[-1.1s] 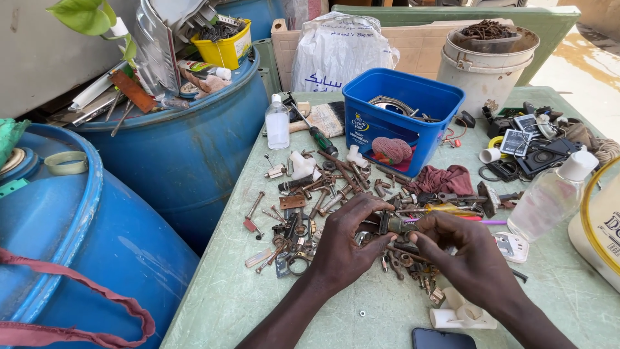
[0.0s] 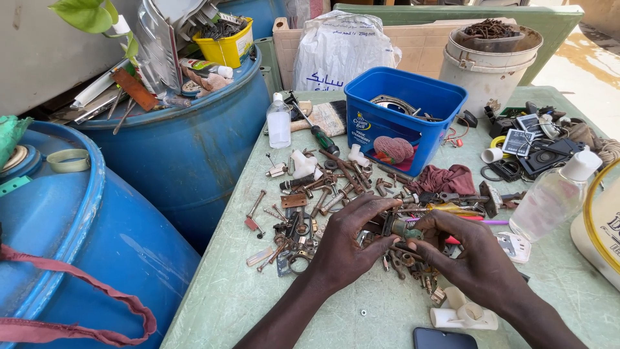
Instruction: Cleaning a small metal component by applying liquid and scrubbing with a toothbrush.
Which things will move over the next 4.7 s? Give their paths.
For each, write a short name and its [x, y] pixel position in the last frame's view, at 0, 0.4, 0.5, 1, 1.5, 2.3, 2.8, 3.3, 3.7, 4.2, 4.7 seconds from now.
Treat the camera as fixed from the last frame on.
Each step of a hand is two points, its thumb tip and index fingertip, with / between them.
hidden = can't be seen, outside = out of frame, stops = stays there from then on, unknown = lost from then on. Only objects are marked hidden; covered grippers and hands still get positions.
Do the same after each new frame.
left hand: [397, 237]/[400, 200] [399, 240]/[401, 204] [400, 242]/[402, 204] [397, 238]/[397, 205] [399, 238]/[398, 194] [394, 230]/[396, 198] [397, 233]/[403, 205] [404, 240]/[403, 191] [405, 238]/[408, 202] [383, 237]/[391, 201] [394, 242]/[405, 209]
right hand: [409, 248]/[417, 245] [410, 239]/[413, 253] [414, 230]/[412, 264] [410, 235]/[414, 253] [410, 234]/[407, 252] [408, 239]/[413, 249] [407, 234]/[399, 242] [409, 242]/[416, 241] [408, 240]/[405, 236] [414, 227]/[406, 240] [420, 219]/[425, 260]

